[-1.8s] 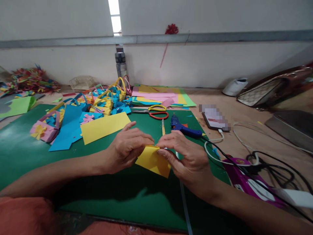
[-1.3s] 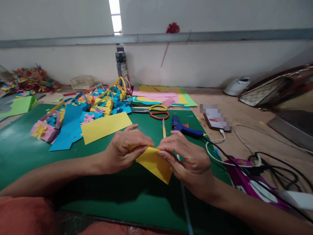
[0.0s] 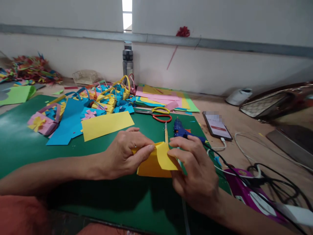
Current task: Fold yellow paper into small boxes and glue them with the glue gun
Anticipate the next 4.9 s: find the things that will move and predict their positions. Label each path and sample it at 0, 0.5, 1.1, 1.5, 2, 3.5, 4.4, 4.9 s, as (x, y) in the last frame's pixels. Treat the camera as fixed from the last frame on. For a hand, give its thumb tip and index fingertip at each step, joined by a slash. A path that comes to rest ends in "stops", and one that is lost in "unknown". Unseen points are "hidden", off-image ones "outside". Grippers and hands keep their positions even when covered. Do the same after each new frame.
folded yellow paper box: (156, 161) (159, 154) (160, 158) (160, 160) (161, 161) (158, 166) (158, 168) (159, 169)
left hand: (153, 146)/(153, 154) (150, 142)/(152, 150) (153, 148)/(155, 156) (153, 148)/(154, 157) (156, 162)/(160, 158) (152, 151)/(156, 152) (156, 153)/(156, 157) (153, 150)/(156, 156)
right hand: (177, 158)/(168, 154) (176, 155)/(173, 156) (175, 160)/(166, 160) (176, 158)/(168, 157) (174, 159)/(166, 156) (168, 152)/(167, 158) (164, 155)/(164, 158) (165, 151)/(165, 159)

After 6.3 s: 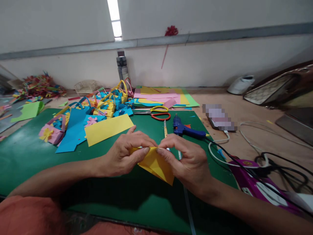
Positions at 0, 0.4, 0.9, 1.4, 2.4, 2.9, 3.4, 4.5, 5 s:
folded yellow paper box: (156, 164) (155, 165) (155, 167) (154, 164) (157, 161) (153, 150) (138, 124) (138, 130) (140, 130)
blue hot glue gun: (182, 129) (182, 129) (182, 129) (182, 129) (182, 129) (182, 129) (181, 128) (194, 112) (173, 138)
left hand: (148, 148)/(154, 153) (152, 151)/(152, 154) (152, 151)/(150, 155) (151, 148)/(146, 152) (150, 147)/(148, 151) (147, 150)/(149, 157) (138, 144)/(136, 148) (141, 143)/(140, 147) (144, 148)/(143, 144)
right hand: (158, 147)/(161, 153) (156, 149)/(158, 155) (156, 149)/(158, 155) (161, 146)/(159, 153) (162, 147)/(162, 154) (163, 154)/(157, 156) (187, 130)/(187, 130) (184, 124)/(187, 125) (168, 148)/(173, 152)

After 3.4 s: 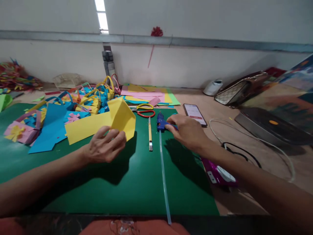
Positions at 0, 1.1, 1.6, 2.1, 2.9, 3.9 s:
folded yellow paper box: (122, 119) (123, 125) stops
blue hot glue gun: (162, 123) (173, 108) (154, 131) (154, 136) (155, 137) (152, 142)
left hand: (122, 138)/(120, 142) (126, 138)/(125, 142) (129, 142)/(128, 138) (123, 138)/(126, 136) (122, 142)/(127, 140) (123, 139)/(123, 143)
right hand: (167, 124)/(168, 124) (165, 119)/(167, 120) (150, 141)/(154, 144) (151, 147)/(156, 149) (150, 147)/(149, 145) (147, 151)/(145, 144)

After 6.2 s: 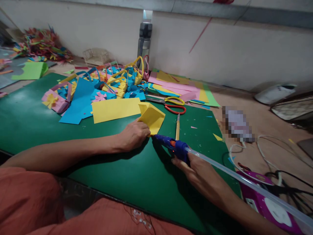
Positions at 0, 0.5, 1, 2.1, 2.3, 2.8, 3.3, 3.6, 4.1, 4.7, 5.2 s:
blue hot glue gun: hidden (181, 149) (228, 112) (198, 123) stops
left hand: (148, 132)/(146, 137) (149, 132)/(146, 137) (150, 134)/(147, 138) (150, 135)/(148, 138) (150, 135)/(148, 138) (149, 136)/(148, 138) (149, 136)/(148, 138) (148, 136)/(152, 137) (148, 137)/(149, 139) (147, 136)/(148, 139) (146, 129)/(150, 131)

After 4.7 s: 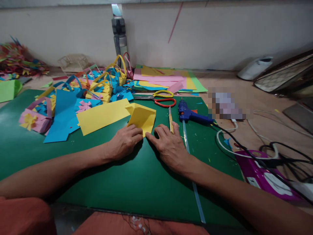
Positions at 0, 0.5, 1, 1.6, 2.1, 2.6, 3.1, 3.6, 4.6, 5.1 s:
folded yellow paper box: (142, 119) (138, 117) (151, 127) (153, 137) (150, 134) (150, 133) (151, 132) (151, 131) (153, 129) (165, 132)
left hand: (140, 137)/(143, 140) (138, 130)/(143, 132) (141, 129)/(145, 127) (149, 139)/(147, 142) (150, 142)/(148, 143) (151, 143)/(150, 146) (151, 145)/(150, 147) (149, 144)/(149, 148) (145, 137)/(149, 142) (160, 129)/(159, 134)
right hand: (154, 138)/(148, 135) (159, 133)/(158, 134) (165, 130)/(160, 131) (160, 139)/(158, 143) (156, 141)/(156, 147) (154, 143)/(152, 148) (155, 144)/(154, 150) (157, 143)/(157, 150) (168, 134)/(168, 141) (174, 136)/(179, 137)

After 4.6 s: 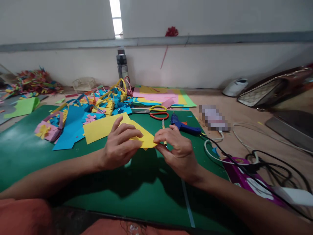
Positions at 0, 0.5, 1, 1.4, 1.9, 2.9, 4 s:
folded yellow paper box: (144, 136) (153, 138) (154, 147) (147, 144) (150, 149) (152, 164) (150, 169)
left hand: (138, 142)/(141, 146) (149, 136)/(148, 139) (155, 144)/(157, 130) (146, 130)/(146, 131) (149, 137)/(143, 136) (154, 146)/(150, 149) (154, 144)/(149, 148)
right hand: (156, 140)/(155, 145) (160, 141)/(162, 141) (164, 137)/(165, 140) (164, 131)/(165, 133) (163, 130)/(164, 133) (157, 142)/(155, 136) (156, 146)/(153, 138)

